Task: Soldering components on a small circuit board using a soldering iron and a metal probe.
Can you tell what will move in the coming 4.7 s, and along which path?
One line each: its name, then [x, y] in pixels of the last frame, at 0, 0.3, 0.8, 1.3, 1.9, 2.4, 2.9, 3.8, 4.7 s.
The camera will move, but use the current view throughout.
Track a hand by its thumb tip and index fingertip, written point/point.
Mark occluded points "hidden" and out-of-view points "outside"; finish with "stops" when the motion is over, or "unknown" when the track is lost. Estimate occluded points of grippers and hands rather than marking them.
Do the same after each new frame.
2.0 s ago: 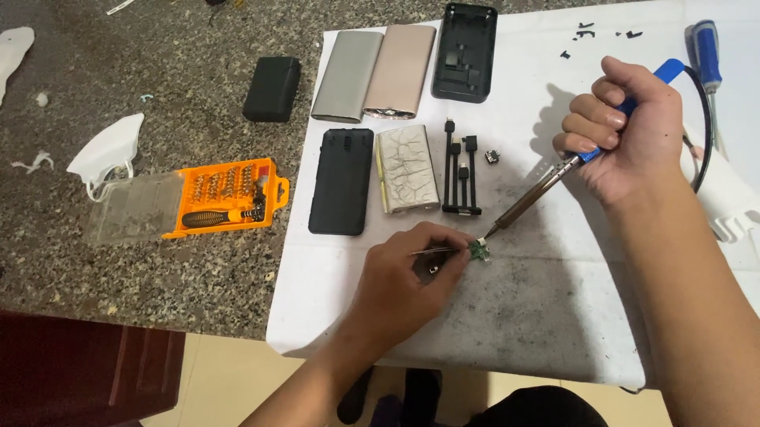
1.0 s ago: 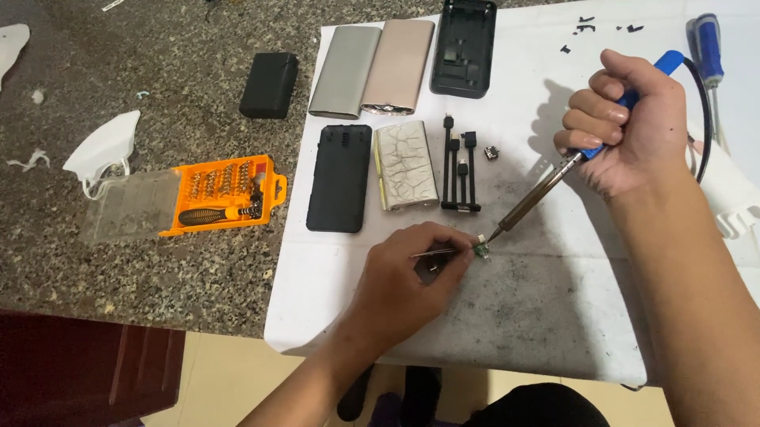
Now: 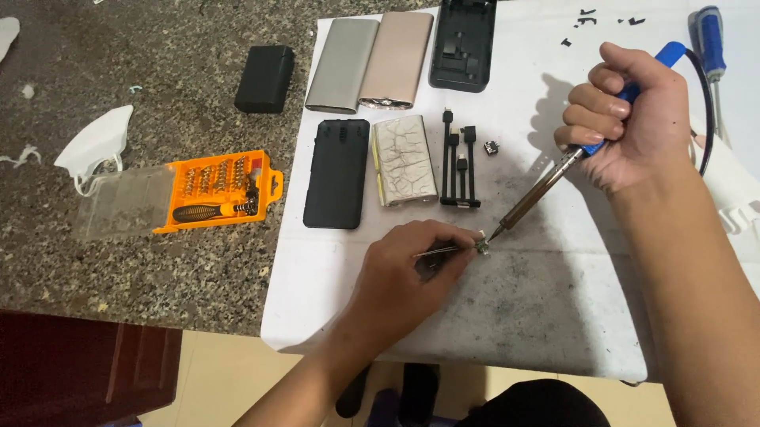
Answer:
blue-handled soldering iron: [585, 147] [586, 146] [585, 147] [582, 148] [586, 147] [585, 147] [583, 148] [584, 146] [537, 160]
thin metal probe: [442, 250] [443, 249] [441, 249] [440, 249] [441, 250] [440, 249] [438, 250] [394, 264] [384, 267]
left hand: [469, 254]/[469, 246] [471, 253]/[471, 247] [471, 255]/[471, 244] [469, 251]/[469, 246] [467, 251]/[472, 247] [470, 253]/[472, 245] [470, 254]/[470, 246] [425, 268]/[424, 254] [411, 271]/[415, 261]
right hand: [604, 53]/[621, 90] [604, 53]/[619, 90] [603, 54]/[618, 91] [598, 55]/[615, 92] [603, 54]/[619, 88] [601, 54]/[619, 92] [600, 55]/[618, 91] [603, 53]/[620, 90] [578, 53]/[569, 110]

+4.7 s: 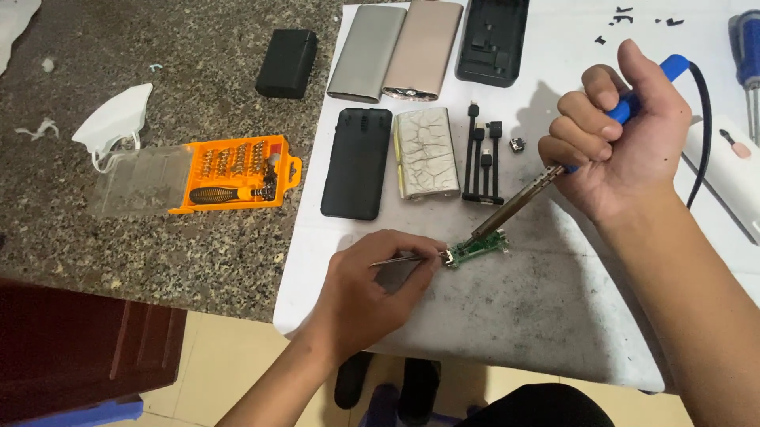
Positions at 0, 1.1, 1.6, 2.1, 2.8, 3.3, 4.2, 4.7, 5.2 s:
thin metal probe: [405, 260] [420, 278] stops
left hand: [433, 265]/[438, 255] [443, 270]/[447, 270] [446, 271]/[447, 268] [448, 273]/[449, 271] [448, 271]/[449, 269] stops

